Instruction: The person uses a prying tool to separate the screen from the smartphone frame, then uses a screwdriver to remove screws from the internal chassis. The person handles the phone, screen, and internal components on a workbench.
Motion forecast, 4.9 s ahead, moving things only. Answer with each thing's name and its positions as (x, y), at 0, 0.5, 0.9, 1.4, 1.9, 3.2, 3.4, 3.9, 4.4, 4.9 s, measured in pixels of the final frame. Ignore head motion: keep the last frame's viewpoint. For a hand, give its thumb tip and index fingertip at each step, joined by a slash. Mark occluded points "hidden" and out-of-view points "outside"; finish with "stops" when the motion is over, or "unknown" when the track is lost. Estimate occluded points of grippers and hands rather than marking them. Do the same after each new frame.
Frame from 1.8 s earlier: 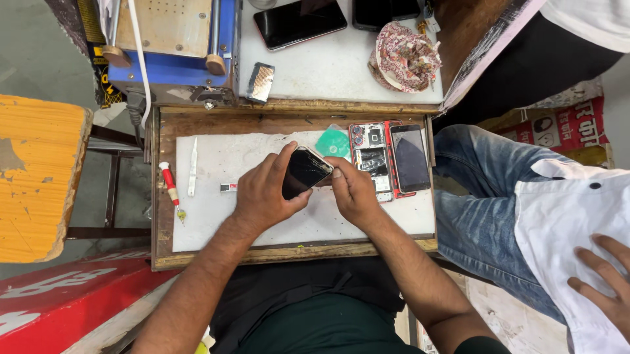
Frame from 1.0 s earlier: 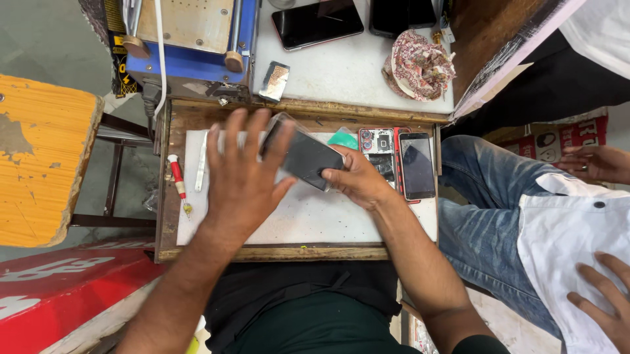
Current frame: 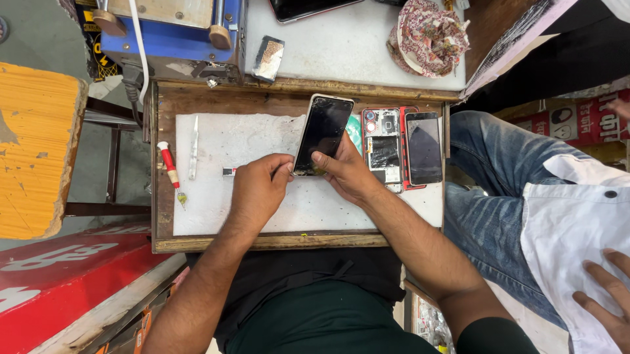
gold smartphone with cracked screen: (323, 135) (320, 138) (314, 147) (309, 152) (305, 162) (298, 163) (299, 161) (301, 161) (286, 201) (289, 173)
left hand: (291, 165)/(294, 160) (289, 161)/(289, 158) (284, 136)/(287, 132) (278, 136)/(291, 117) (266, 157)/(278, 146) (255, 170)/(267, 147) (257, 167)/(268, 147) (261, 161)/(263, 151) (275, 157)/(287, 147) (242, 179)/(253, 167)
right hand: (314, 154)/(318, 126) (312, 157)/(316, 129) (307, 167)/(312, 132) (307, 172)/(311, 135) (305, 180)/(305, 149) (316, 166)/(313, 147) (317, 163)/(314, 144) (317, 163)/(313, 145) (306, 191)/(297, 182) (309, 174)/(303, 160)

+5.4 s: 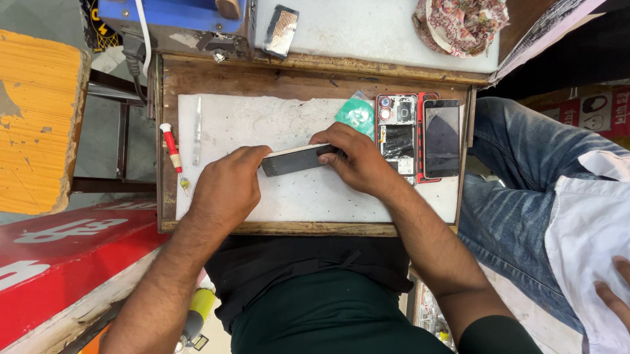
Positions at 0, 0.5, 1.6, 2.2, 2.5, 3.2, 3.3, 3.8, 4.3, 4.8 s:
gold smartphone with cracked screen: (299, 159) (300, 158) (314, 155) (329, 137) (300, 135) (336, 148) (337, 148) (341, 149) (331, 146) (330, 149)
left hand: (250, 166)/(263, 148) (252, 168)/(263, 148) (289, 161)/(286, 155) (285, 147)/(260, 107) (298, 144)/(274, 116) (349, 168)/(335, 125) (350, 166)/(337, 126) (351, 163)/(341, 135) (256, 102)/(237, 81) (221, 81)/(218, 82)
right hand: (318, 160)/(313, 145) (319, 162)/(311, 143) (326, 159)/(326, 138) (347, 142)/(353, 126) (322, 149)/(321, 135) (357, 172)/(345, 143) (358, 168)/(350, 142) (365, 165)/(354, 142) (366, 159)/(353, 138) (361, 164)/(348, 142)

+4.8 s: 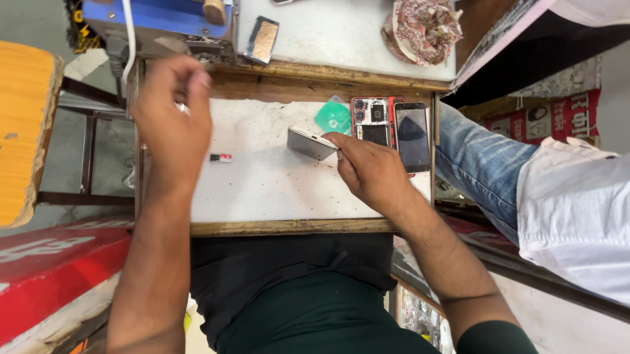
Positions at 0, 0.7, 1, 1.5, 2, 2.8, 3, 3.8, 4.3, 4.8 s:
gold smartphone with cracked screen: (312, 144) (323, 149) (323, 149) (318, 145) (316, 143) (310, 158) (306, 158) (304, 152) (311, 154) (316, 154)
left hand: (206, 77)/(204, 77) (312, 151)/(328, 134) (306, 146)/(325, 132) (305, 143)/(316, 133) (310, 141)/(314, 131) (293, 152)/(305, 146) (289, 153)/(305, 142) (297, 157)/(297, 150) (297, 161)/(302, 150) (302, 161)/(308, 147)
right hand: (342, 157)/(330, 135) (336, 157)/(327, 136) (335, 154)/(325, 131) (329, 146)/(316, 125) (324, 143)/(313, 122) (318, 153)/(321, 146) (318, 161)/(310, 142) (326, 159)/(315, 139) stops

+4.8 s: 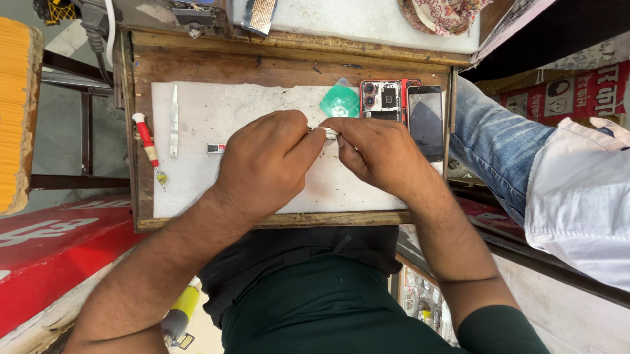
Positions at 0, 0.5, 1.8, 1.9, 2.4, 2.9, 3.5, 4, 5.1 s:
gold smartphone with cracked screen: (328, 136) (329, 136) (321, 133) (319, 135) (321, 129) (348, 133) (322, 126) (327, 138) (343, 109)
left hand: (312, 144)/(319, 129) (318, 140)/(323, 128) (287, 134)/(296, 123) (287, 134)/(295, 126) (179, 28)/(180, 17) (323, 152)/(333, 121) (300, 153)/(318, 129) (302, 161)/(319, 137) (315, 160)/(313, 130)
right hand: (342, 142)/(327, 122) (340, 131)/(326, 123) (339, 131)/(326, 125) (340, 134)/(322, 127) (357, 117)/(333, 114) (372, 113)/(354, 101) (320, 150)/(330, 122) (310, 160)/(336, 135) (334, 123)/(368, 93)

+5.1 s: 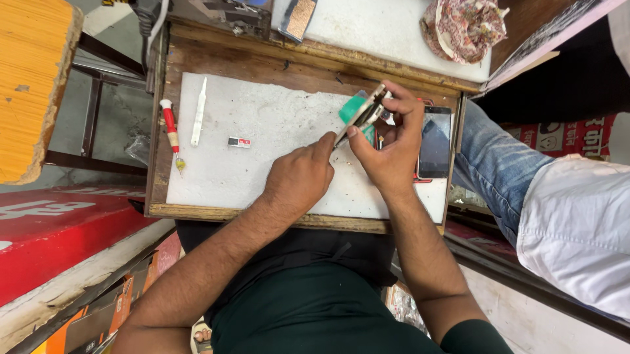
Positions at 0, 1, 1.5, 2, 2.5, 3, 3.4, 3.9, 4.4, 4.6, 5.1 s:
gold smartphone with cracked screen: (360, 116) (362, 108) (365, 112) (364, 113) (358, 113) (363, 111) (368, 114) (341, 173) (352, 153) (342, 138) (337, 138)
left hand: (326, 163)/(328, 134) (325, 157)/(335, 125) (329, 160)/(338, 129) (328, 162)/(334, 132) (323, 165)/(325, 138) (328, 164)/(333, 134) (326, 162)/(332, 129) (329, 188)/(346, 128) (360, 199)/(343, 128) (354, 178)/(337, 125) (339, 172)/(325, 113)
right hand: (350, 128)/(387, 103) (369, 102)/(395, 83) (377, 97)/(395, 80) (370, 102)/(392, 81) (361, 107)/(384, 84) (369, 106)/(389, 84) (395, 99)/(402, 84) (352, 138)/(320, 144) (344, 158)/(325, 157) (346, 170)/(342, 145) (356, 169)/(371, 109)

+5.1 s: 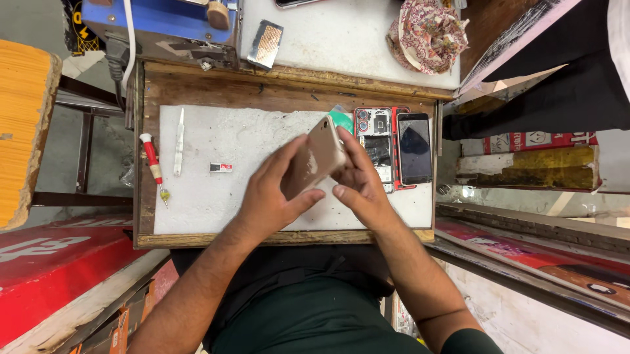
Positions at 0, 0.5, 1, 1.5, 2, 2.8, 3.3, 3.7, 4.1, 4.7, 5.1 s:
gold smartphone with cracked screen: (314, 159) (290, 189) (305, 146) (305, 148) (308, 149) (306, 148) (300, 157) (303, 154) (303, 153) (306, 153) (310, 148)
left hand: (317, 193)/(300, 136) (258, 169)/(316, 185) (302, 172)/(299, 138) (310, 170)/(300, 130) (290, 164)/(288, 130) (288, 164)/(284, 128) (279, 159)/(284, 135) (288, 171)/(285, 139) (289, 169)/(284, 148) (292, 168)/(285, 149) (293, 160)/(287, 135)
right hand: (335, 188)/(345, 129) (316, 219)/(324, 161) (299, 199)/(325, 116) (297, 198)/(320, 119) (296, 191)/(316, 123) (300, 191)/(308, 125) (297, 197)/(301, 136) (303, 191)/(299, 135) (308, 191)/(298, 140) (309, 191)/(304, 146) (310, 187)/(313, 144)

